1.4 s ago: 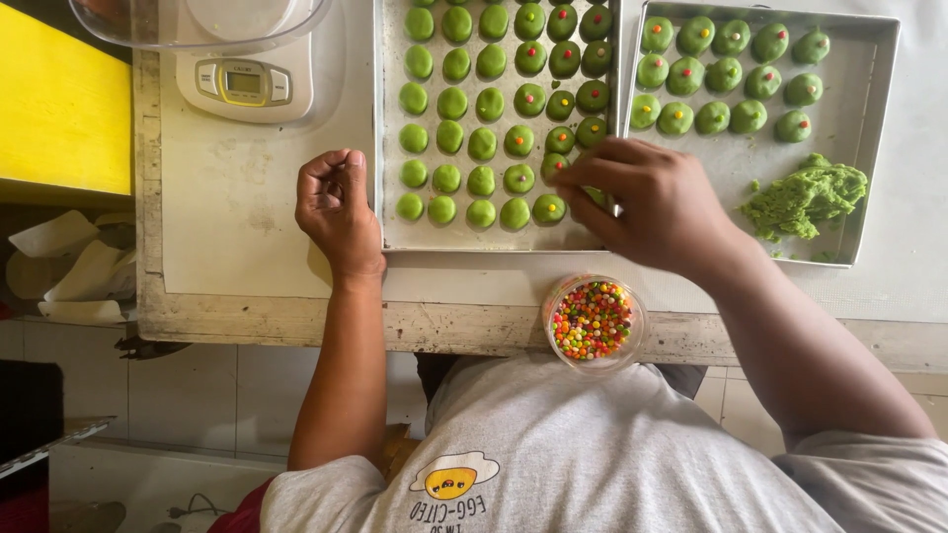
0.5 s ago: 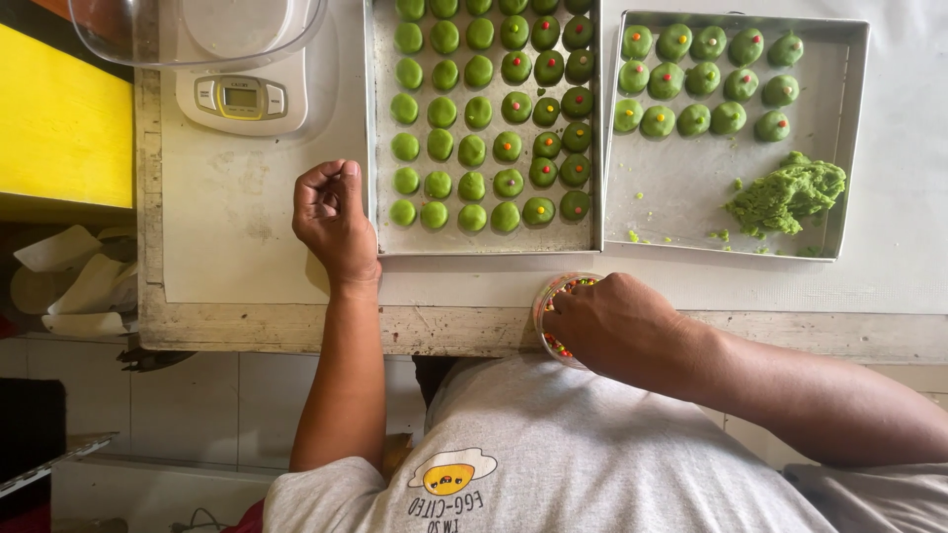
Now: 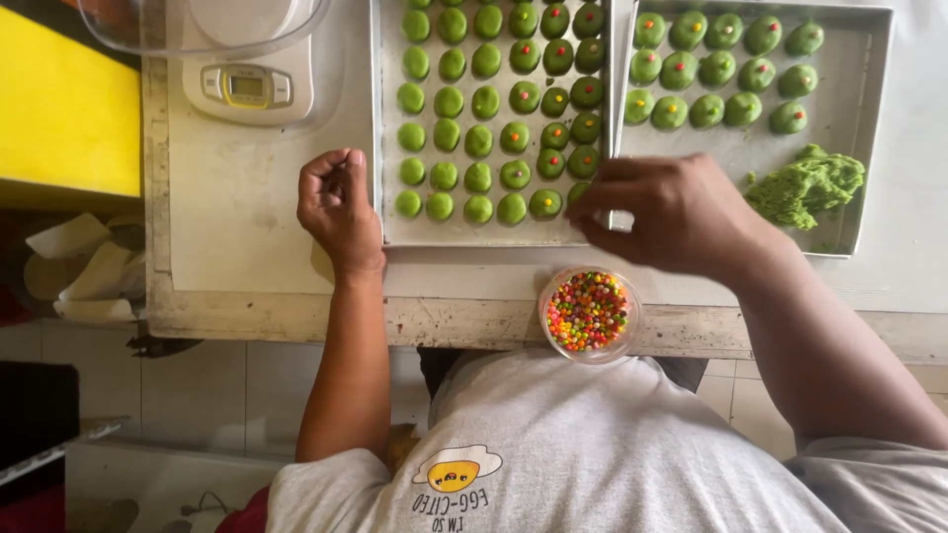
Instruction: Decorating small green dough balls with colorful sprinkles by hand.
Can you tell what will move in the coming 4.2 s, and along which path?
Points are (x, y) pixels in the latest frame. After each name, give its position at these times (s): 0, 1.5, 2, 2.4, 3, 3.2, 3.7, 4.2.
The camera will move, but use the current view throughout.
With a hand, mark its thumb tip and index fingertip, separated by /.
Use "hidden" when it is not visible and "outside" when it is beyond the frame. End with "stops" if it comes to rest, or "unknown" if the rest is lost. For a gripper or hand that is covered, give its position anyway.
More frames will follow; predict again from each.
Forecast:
left hand: (356, 155)/(344, 156) (360, 158)/(352, 158) (361, 154)/(352, 156) (362, 155)/(350, 156) (362, 156)/(352, 157) (358, 156)/(351, 156) (368, 157)/(360, 159) (589, 177)/(582, 156)
right hand: (575, 218)/(587, 225) (608, 327)/(601, 342) (601, 341)/(594, 328) (588, 330)/(583, 322) (621, 262)/(629, 266) (685, 171)/(668, 167) (617, 142)/(610, 129) (594, 157)/(590, 147)

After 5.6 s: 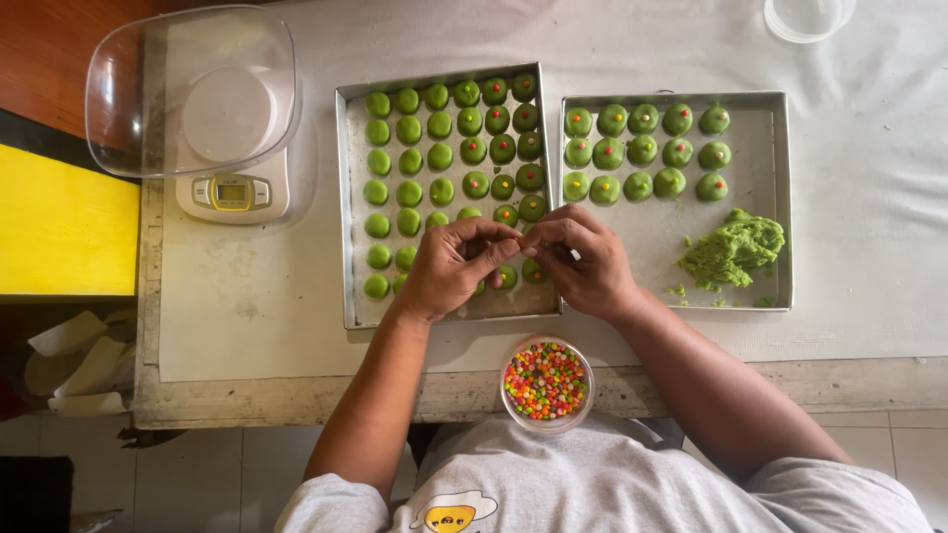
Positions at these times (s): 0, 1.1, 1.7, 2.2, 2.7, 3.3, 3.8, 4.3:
left hand: (514, 249)/(516, 238) (419, 122)/(419, 129) (431, 95)/(434, 101) (432, 92)/(431, 97) (432, 103)/(434, 99) (438, 123)/(442, 116) (434, 126)/(437, 116) (514, 243)/(529, 223)

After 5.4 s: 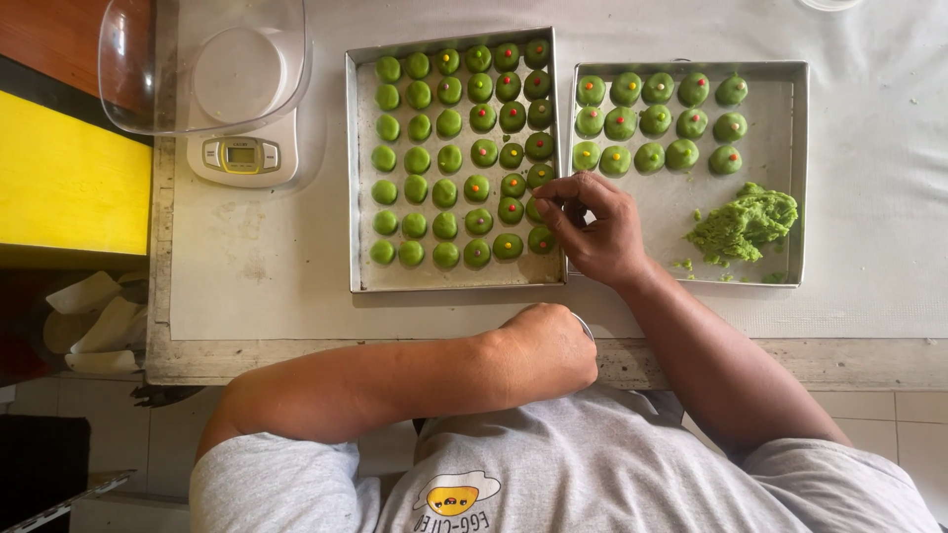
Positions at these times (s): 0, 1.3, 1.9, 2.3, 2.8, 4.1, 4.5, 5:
yellow sprinkle: hidden (515, 219) (480, 171) (445, 116) stops
left hand: (563, 352)/(551, 371) (517, 218)/(514, 210) (474, 182)/(478, 171) (439, 126)/(443, 113) (445, 119)/(451, 111) (455, 479)/(461, 482) (493, 489)/(475, 483) (478, 483)/(467, 473)
right hand: (541, 199)/(541, 194) (520, 217)/(513, 207) (526, 211)/(523, 207) stops

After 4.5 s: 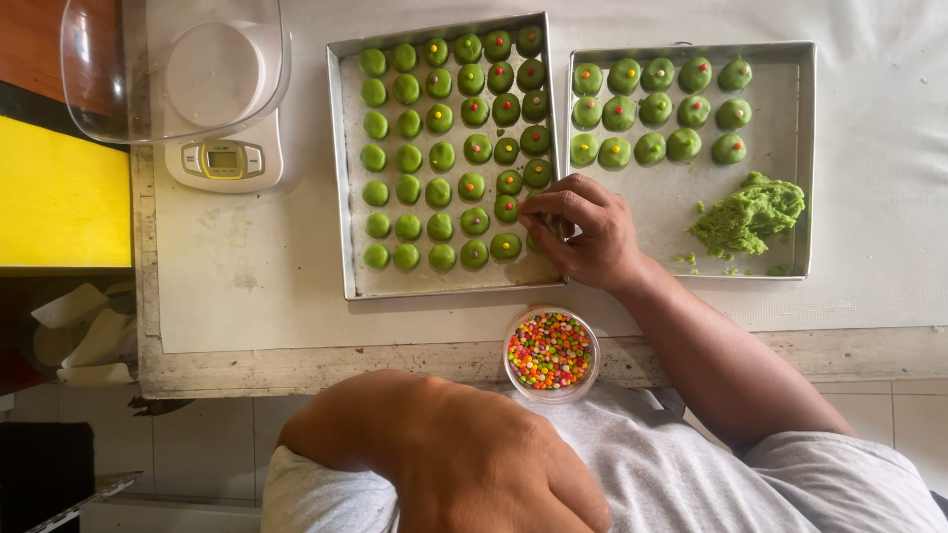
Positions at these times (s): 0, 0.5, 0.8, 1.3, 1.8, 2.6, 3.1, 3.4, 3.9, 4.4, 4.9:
red sprinkle: hidden hidden hidden hidden hidden (517, 211) (513, 217) (512, 221) (514, 224) (412, 166) (442, 154)
left hand: outside/(483, 524) outside/(475, 515) outside/(474, 505) (651, 509)/(521, 531) (858, 418)/(796, 421) (504, 216)/(502, 203) (509, 219)/(510, 219) (506, 223)/(511, 220) (514, 224)/(518, 224) (406, 171)/(403, 173) (440, 158)/(437, 163)
right hand: (523, 214)/(522, 210) (522, 216)/(522, 209) (523, 215)/(522, 211) (523, 215)/(523, 208) (521, 218)/(521, 211) (522, 215)/(524, 209) (521, 218)/(516, 216) (518, 219)/(513, 218) (518, 225)/(513, 219) (646, 142)/(702, 103) (610, 161)/(628, 122)

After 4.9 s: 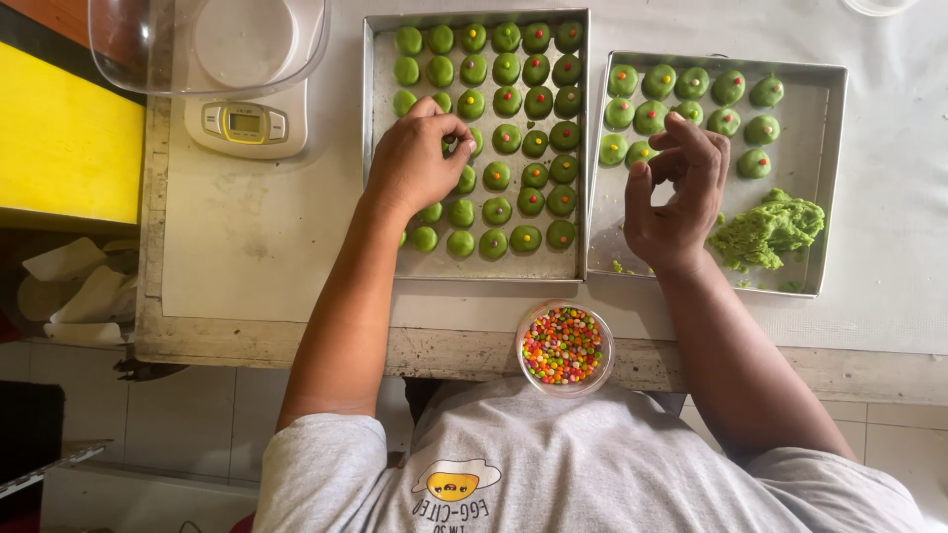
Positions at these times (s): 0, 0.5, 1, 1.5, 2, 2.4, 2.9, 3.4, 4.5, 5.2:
green sprinkle: hidden hidden hidden hidden hidden hidden hidden (552, 318) (459, 153) (443, 130)
left hand: (469, 144)/(465, 149) (469, 145)/(463, 140) (583, 356)/(581, 359) (536, 359)/(543, 380) (568, 355)/(562, 368) (570, 351)/(564, 364) (567, 345)/(570, 356) (537, 323)/(547, 321) (448, 161)/(453, 152) (434, 138)/(439, 127)
right hand: (645, 161)/(671, 123) (647, 158)/(657, 125) (643, 161)/(648, 129) (643, 167)/(635, 143) (642, 162)/(633, 140) (642, 160)/(625, 149) (639, 162)/(623, 150) (637, 162)/(621, 148) (631, 164)/(613, 154) (624, 167)/(608, 157)

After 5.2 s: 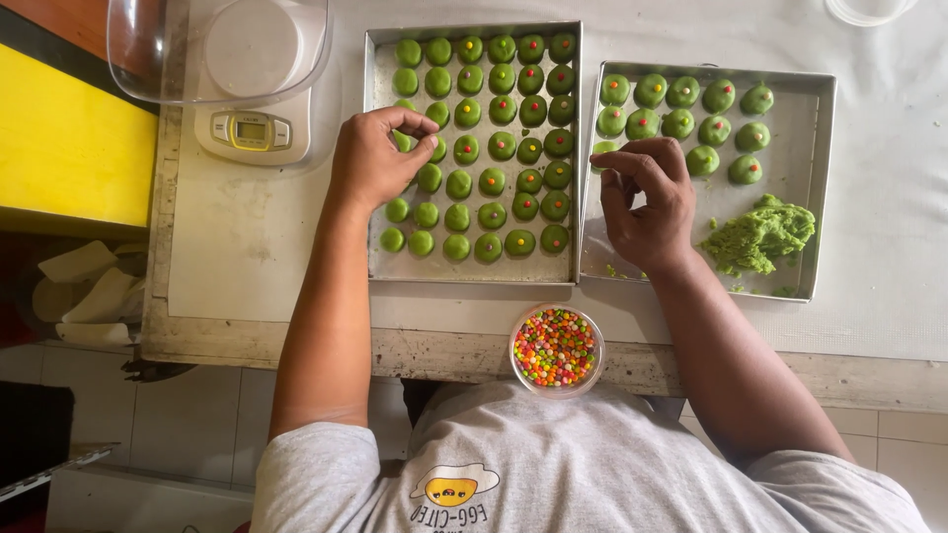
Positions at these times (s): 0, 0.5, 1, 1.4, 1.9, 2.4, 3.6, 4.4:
green sprinkle: (438, 135) (470, 173) (466, 181) stops
left hand: (430, 143)/(435, 132) (460, 184)/(468, 175) (456, 195)/(464, 184) (463, 189)/(464, 183) (567, 371)/(571, 388) (562, 356)/(558, 371) (443, 204)/(442, 202) (457, 223)/(456, 218)

